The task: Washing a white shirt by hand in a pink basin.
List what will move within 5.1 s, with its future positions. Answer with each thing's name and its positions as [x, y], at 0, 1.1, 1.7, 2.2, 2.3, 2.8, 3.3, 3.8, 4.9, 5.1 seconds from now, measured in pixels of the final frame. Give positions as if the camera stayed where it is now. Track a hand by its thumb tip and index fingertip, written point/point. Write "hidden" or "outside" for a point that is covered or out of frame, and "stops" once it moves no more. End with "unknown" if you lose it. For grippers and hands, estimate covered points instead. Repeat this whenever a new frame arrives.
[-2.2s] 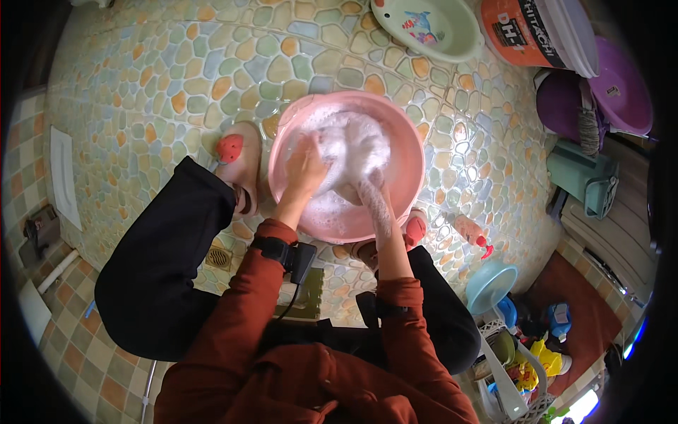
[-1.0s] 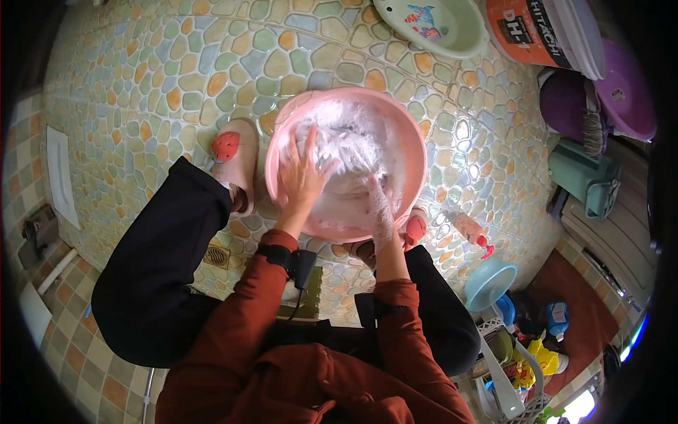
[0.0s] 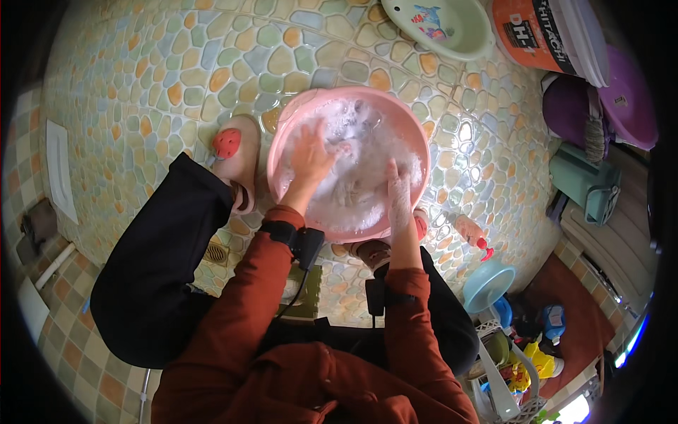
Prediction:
white shirt with gray trim: [355, 170] [360, 157] [356, 156] [372, 171] [375, 170] [364, 170] [372, 175] [348, 177] [373, 190] [386, 198]
left hand: [344, 143]/[318, 120] [339, 179]/[320, 155] [332, 144]/[327, 116] [377, 214]/[372, 186] [383, 199]/[378, 172] [346, 146]/[331, 121] [358, 177]/[363, 156] [331, 171]/[325, 147] [336, 164]/[341, 143] [364, 189]/[372, 164]
right hand: [380, 162]/[386, 160] [370, 174]/[361, 169] [365, 182]/[366, 182] [365, 179]/[373, 167] [370, 175]/[379, 165] [376, 171]/[383, 159] [373, 153]/[367, 149] [379, 179]/[380, 178] [413, 198]/[414, 187] [420, 198]/[427, 184]

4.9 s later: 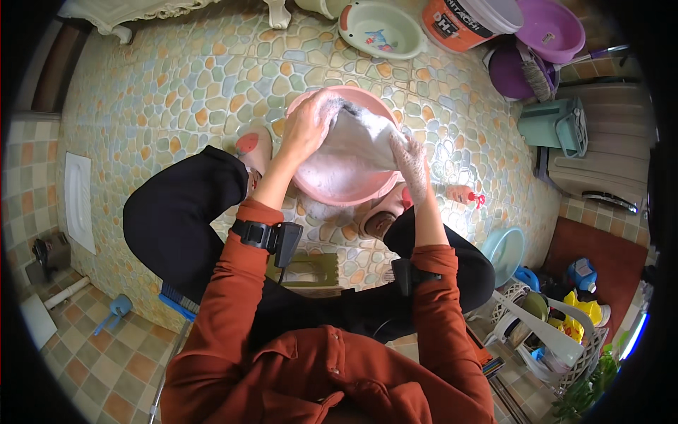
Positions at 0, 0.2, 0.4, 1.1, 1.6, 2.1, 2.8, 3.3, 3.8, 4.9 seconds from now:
white shirt with gray trim: [360, 132] [370, 134] [371, 136] [343, 127] [347, 144] [344, 144] [438, 112] [344, 139] [332, 160] [330, 178]
left hand: [331, 107]/[332, 95] [349, 108]/[350, 95] [362, 113]/[362, 98] [325, 143]/[332, 131] [317, 160]/[331, 147] [332, 157]/[335, 134] [367, 106]/[366, 73] [322, 145]/[326, 127] [323, 162]/[329, 159] [336, 163]/[330, 158]
right hand: [391, 138]/[393, 139] [397, 139]/[402, 136] [391, 141]/[392, 141] [372, 155]/[375, 137] [363, 177]/[361, 169] [360, 152]/[359, 136] [531, 79]/[529, 50] [370, 141]/[371, 138] [345, 183]/[341, 175] [349, 174]/[349, 161]

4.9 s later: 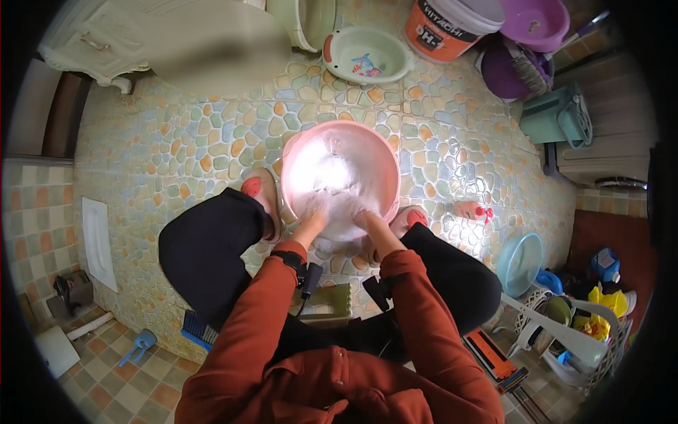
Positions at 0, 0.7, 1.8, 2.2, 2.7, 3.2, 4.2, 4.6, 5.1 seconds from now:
white shirt with gray trim: [339, 210] [362, 200] [401, 168] [364, 153] [374, 166] [380, 150] [360, 165] [345, 202] [356, 180]
left hand: [342, 196]/[337, 190] [415, 182]/[435, 106] [521, 209]/[545, 165] [392, 117]/[399, 93] [359, 183]/[390, 123] [413, 186]/[412, 88] [381, 160]/[381, 143] [375, 210]/[372, 197] [357, 198]/[354, 178]
right hand: [358, 204]/[357, 191] [398, 145]/[386, 114] [355, 172]/[358, 144] [360, 171]/[365, 148] [370, 177]/[383, 132] [403, 138]/[410, 89] [417, 151]/[403, 120] [386, 176]/[361, 156] [372, 183]/[375, 174]

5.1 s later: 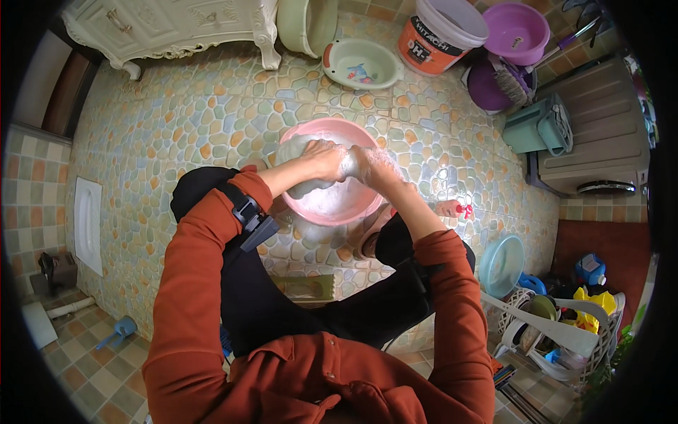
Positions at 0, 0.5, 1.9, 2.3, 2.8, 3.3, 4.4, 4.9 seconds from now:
white shirt with gray trim: [337, 166] [325, 142] [361, 110] [347, 163] [334, 135] [360, 142] [352, 106] [369, 120]
left hand: [338, 182]/[335, 166] [337, 153]/[353, 143] [366, 128]/[366, 112] [361, 166]/[368, 142] [351, 145]/[370, 129] [366, 120]/[373, 90] [365, 135]/[364, 110] [375, 156]/[375, 158]
right hand: [351, 169]/[354, 162] [336, 175]/[338, 168] [380, 121]/[374, 101] [379, 137]/[364, 120] [361, 157]/[367, 146] [359, 138]/[355, 139] [387, 75]/[362, 74] [403, 142]/[374, 117]

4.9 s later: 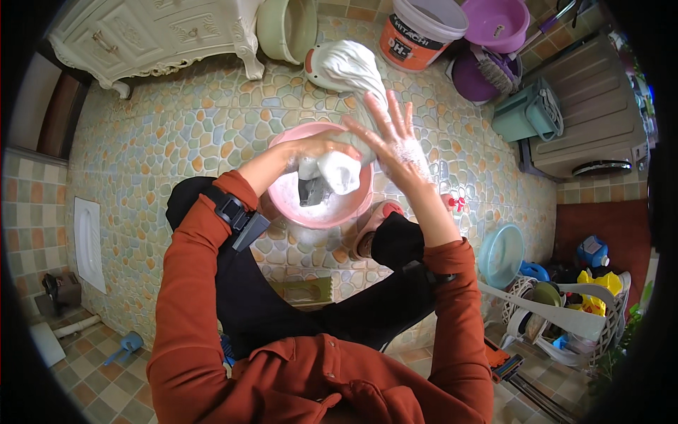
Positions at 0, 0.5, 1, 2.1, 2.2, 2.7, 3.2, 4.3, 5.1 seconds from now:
white shirt with gray trim: [350, 122] [340, 173] [356, 167] [340, 192] [338, 186] [318, 159] [339, 89] [394, 88] [395, 106]
left hand: [357, 156]/[359, 159] [333, 188]/[341, 163] [346, 146]/[366, 141] [354, 132]/[355, 104] [354, 130]/[353, 100] [328, 117]/[333, 110] [330, 145]/[334, 140] [352, 150]/[342, 164] [327, 125]/[330, 121]
right hand: [384, 141]/[353, 118] [353, 177]/[354, 164] [349, 183]/[351, 174] [355, 143]/[344, 143] [355, 132]/[344, 134] [345, 98]/[333, 105] [375, 64]/[365, 61] [386, 76]/[384, 67] [428, 80]/[396, 73]

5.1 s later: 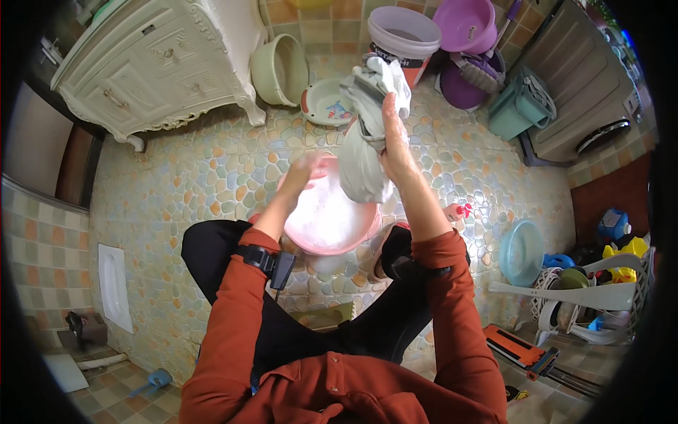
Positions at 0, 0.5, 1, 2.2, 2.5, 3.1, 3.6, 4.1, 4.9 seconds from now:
white shirt with gray trim: [371, 127] [330, 127] [333, 131] [331, 128] [327, 131] [343, 132] [335, 124] [330, 124] [329, 127]
left hand: [320, 156]/[323, 153] [331, 130]/[338, 122] [323, 133]/[318, 121] [280, 128]/[281, 119] [278, 132]/[278, 122] [285, 145]/[280, 136] [271, 126]/[262, 116] [258, 115]/[258, 109] [254, 116]/[255, 109]
right hand: [391, 96]/[368, 98] [343, 119]/[333, 121] [381, 101]/[344, 95] [344, 142]/[347, 111] [345, 140]/[340, 118] [356, 134]/[352, 117] [339, 134]/[341, 115] [345, 124]/[346, 111] [348, 120]/[341, 109]

